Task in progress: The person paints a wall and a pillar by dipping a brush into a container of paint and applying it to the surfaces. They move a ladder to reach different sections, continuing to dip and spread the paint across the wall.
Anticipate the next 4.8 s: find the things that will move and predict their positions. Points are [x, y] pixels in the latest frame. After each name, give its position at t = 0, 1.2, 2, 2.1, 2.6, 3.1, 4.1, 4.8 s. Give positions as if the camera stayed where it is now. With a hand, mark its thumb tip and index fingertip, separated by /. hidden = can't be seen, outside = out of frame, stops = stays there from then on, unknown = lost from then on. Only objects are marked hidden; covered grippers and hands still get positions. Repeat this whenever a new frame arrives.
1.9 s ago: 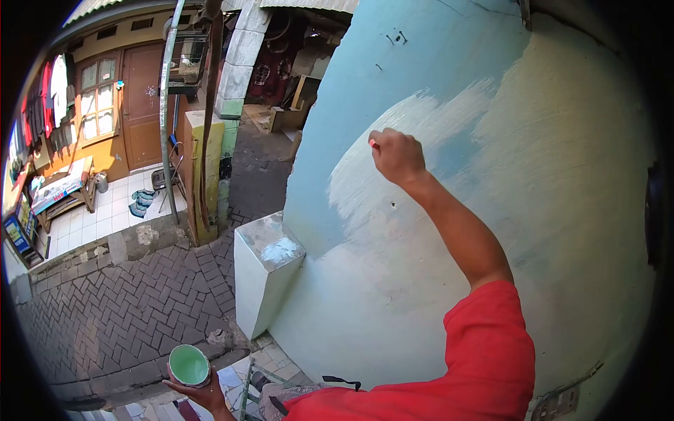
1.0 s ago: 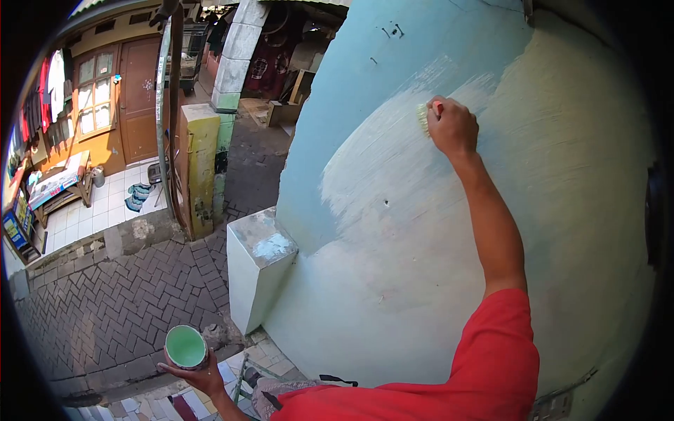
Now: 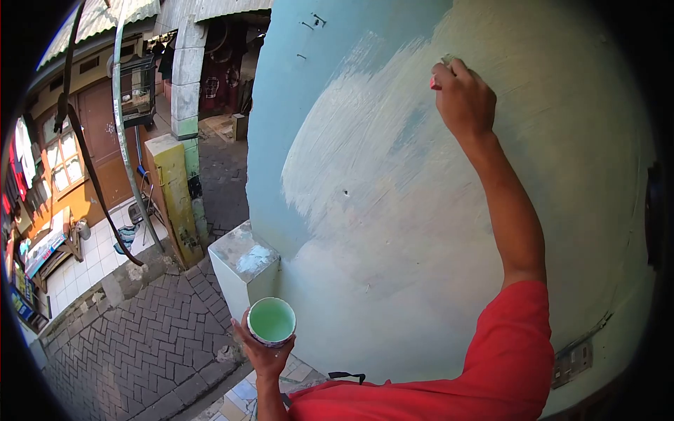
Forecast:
purple paint tub with green interior: [271, 323] [317, 288] [300, 297] [300, 297] [314, 293] [289, 305] [301, 295] [291, 298]
paintbrush with red-tipped handle: [441, 73] [358, 204] [412, 168] [449, 135] [428, 29] [422, 17] [390, 7] [394, 42]
left hand: [291, 339]/[230, 320] [333, 313]/[267, 267] [320, 322]/[249, 279] [320, 322]/[247, 280] [332, 316]/[262, 273] [313, 327]/[241, 291] [321, 320]/[254, 276] [314, 323]/[243, 280]
right hand: [432, 86]/[437, 84] [365, 203]/[369, 204] [415, 170]/[416, 167] [451, 129]/[450, 125] [414, 37]/[418, 36] [416, 6]/[424, 5] [388, 10]/[388, 9] [423, 1]/[427, 3]

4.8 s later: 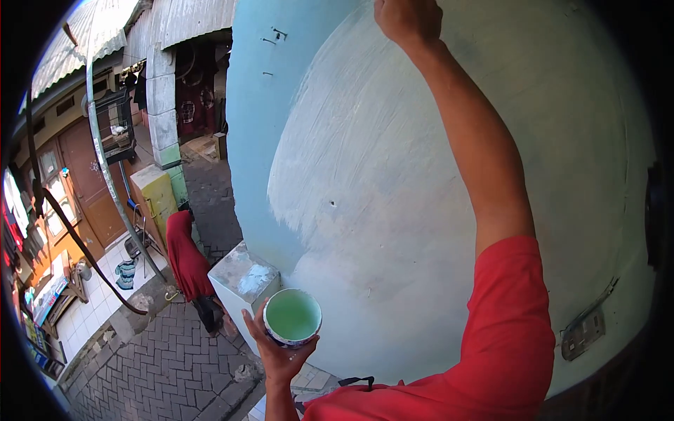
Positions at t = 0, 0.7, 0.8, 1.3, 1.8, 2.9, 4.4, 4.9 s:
purple paint tub with green interior: [292, 319] [334, 318] [330, 317] [327, 313] [335, 317] [298, 328] [255, 359] [264, 344]
paintbrush with red-tipped handle: [357, 44] [365, 84] [428, 13] [351, 154] [504, 38] [466, 133] [324, 227] [350, 201]
left hand: [318, 339]/[242, 309] [351, 342]/[289, 299] [348, 341]/[285, 299] [345, 334]/[279, 296] [352, 340]/[289, 300] [322, 346]/[246, 324] [287, 366]/[207, 365] [293, 357]/[215, 348]
right hand: outside [363, 76]/[369, 75] [427, 5]/[433, 8] [339, 168]/[346, 167] [505, 30]/[507, 29] [460, 148]/[454, 136] [326, 226]/[324, 222] [348, 213]/[346, 211]

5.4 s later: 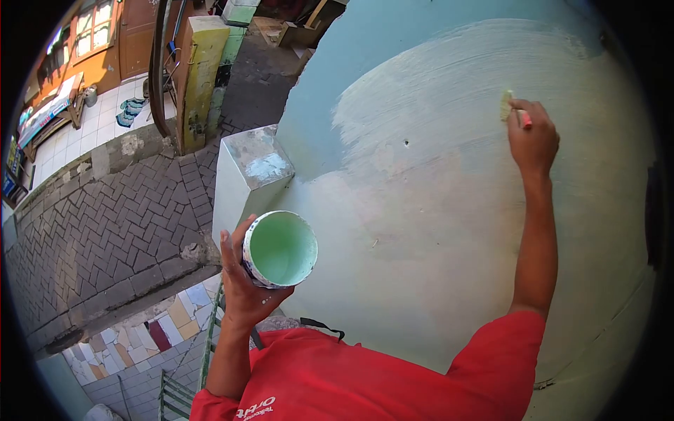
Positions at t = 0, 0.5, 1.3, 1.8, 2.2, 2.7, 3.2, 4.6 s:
purple paint tub with green interior: [279, 250] [270, 250] [270, 248] [246, 260] [265, 248] [250, 262] [244, 246] [250, 261]
paintbrush with red-tipped handle: [515, 111] [401, 127] [528, 45] [357, 101] [535, 18] [343, 77] [447, 24] [410, 69]
left hand: [295, 278]/[222, 230] [290, 276]/[213, 233] [288, 274]/[213, 232] [268, 281]/[194, 248] [284, 271]/[209, 234] [271, 283]/[200, 253] [267, 268]/[190, 238] [277, 280]/[197, 254]
right hand: [517, 112]/[514, 103] [397, 134]/[395, 131] [529, 42]/[531, 41] [357, 98]/[360, 99] [531, 17]/[531, 15] [345, 74]/[349, 76] [433, 24]/[434, 27] [409, 67]/[409, 59]

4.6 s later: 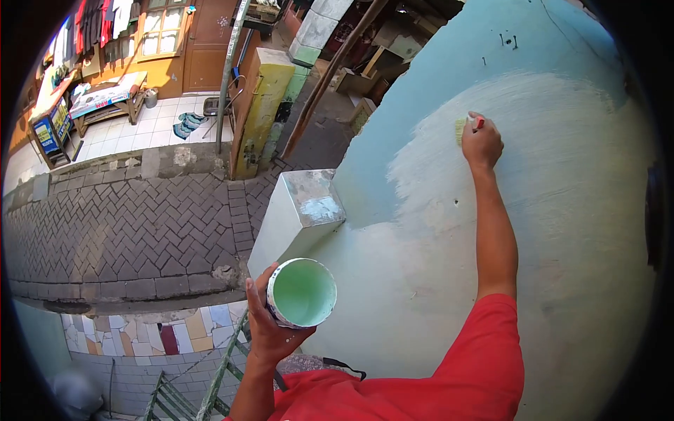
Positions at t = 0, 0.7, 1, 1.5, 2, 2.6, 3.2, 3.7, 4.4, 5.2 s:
purple paint tub with green interior: [300, 295] [317, 297] [333, 287] [327, 294] [361, 288] [375, 297] [365, 296] [357, 294] [343, 291] [358, 289]
paintbrush with red-tipped handle: [469, 127] [400, 194] [539, 149] [391, 224] [519, 222] [630, 209] [497, 226] [534, 125] [517, 78] [539, 108]
left hand: [321, 318]/[250, 276] [331, 320]/[276, 272] [343, 315]/[287, 264] [337, 321]/[284, 271] [361, 317]/[321, 257] [372, 328]/[339, 261] unknown
right hand: [468, 125]/[468, 117] [400, 194]/[400, 188] [530, 152]/[529, 142] [394, 228]/[393, 227] [512, 229]/[511, 222] [623, 211]/[625, 200] [500, 230]/[502, 222] [526, 124]/[526, 124] [506, 76]/[506, 76] [532, 108]/[531, 105]

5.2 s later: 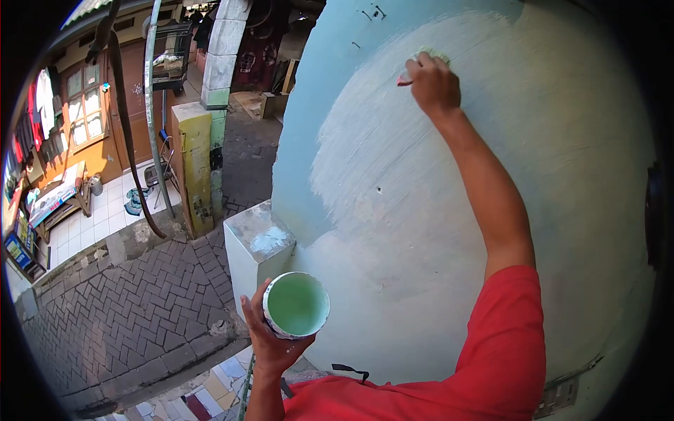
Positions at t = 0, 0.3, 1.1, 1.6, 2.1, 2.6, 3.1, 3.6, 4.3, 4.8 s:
purple paint tub with green interior: [296, 306] [301, 316] [284, 314] [283, 312] [264, 320] [217, 369] outside [185, 415] [183, 389] [182, 390]
paintbrush with red-tipped handle: [422, 67] [395, 106] [367, 174] [439, 133] [310, 289] [333, 317] [327, 325] [320, 320] [265, 313] [273, 307]
left hand: [317, 329]/[240, 296] [317, 339]/[251, 303] [304, 333]/[235, 306] [303, 329]/[235, 304] [287, 336]/[214, 323] [250, 372]/[173, 398] [226, 420]/outside [208, 411]/outside [199, 390]/[162, 405] [201, 390]/[160, 406]
right hand: [414, 71]/[413, 68] [391, 107]/[394, 107] [373, 170]/[373, 170] [439, 138]/[438, 137] [309, 284]/[308, 285] [349, 307]/[340, 313] [338, 317]/[336, 319] [328, 314]/[330, 315] [271, 302]/[275, 308] [282, 294]/[288, 300]

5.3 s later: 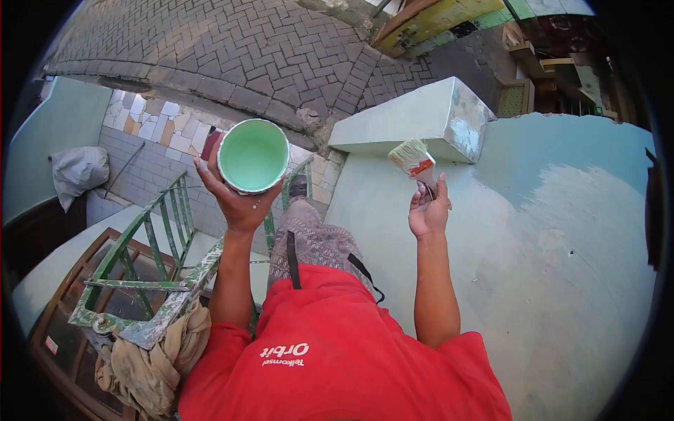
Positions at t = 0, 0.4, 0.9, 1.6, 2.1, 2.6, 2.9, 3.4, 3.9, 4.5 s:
purple paint tub with green interior: [253, 158] [263, 164] [273, 181] [247, 185] [246, 191] [230, 192] [233, 189] [288, 180] [273, 170] [338, 126]
paintbrush with red-tipped handle: [420, 169] [398, 137] [346, 100] [348, 84] [358, 88] [369, 91] [375, 94] [378, 111] [377, 106] [390, 95]
left hand: [280, 176]/[192, 159] [287, 181]/[207, 167] [294, 197]/[215, 182] [264, 201]/[196, 191] [259, 201]/[209, 192] [244, 204]/[197, 194] [246, 205]/[201, 194] [305, 198]/[247, 171] [283, 183]/[238, 155] [347, 141]/[306, 114]
right hand: [445, 175]/[432, 180] [421, 143]/[407, 146] [370, 100]/[360, 106] [370, 87]/[358, 91] [420, 78]/[410, 76] [421, 85]/[413, 85] [417, 92]/[407, 90] [395, 107]/[387, 105] [388, 102]/[384, 100] [405, 95]/[393, 90]

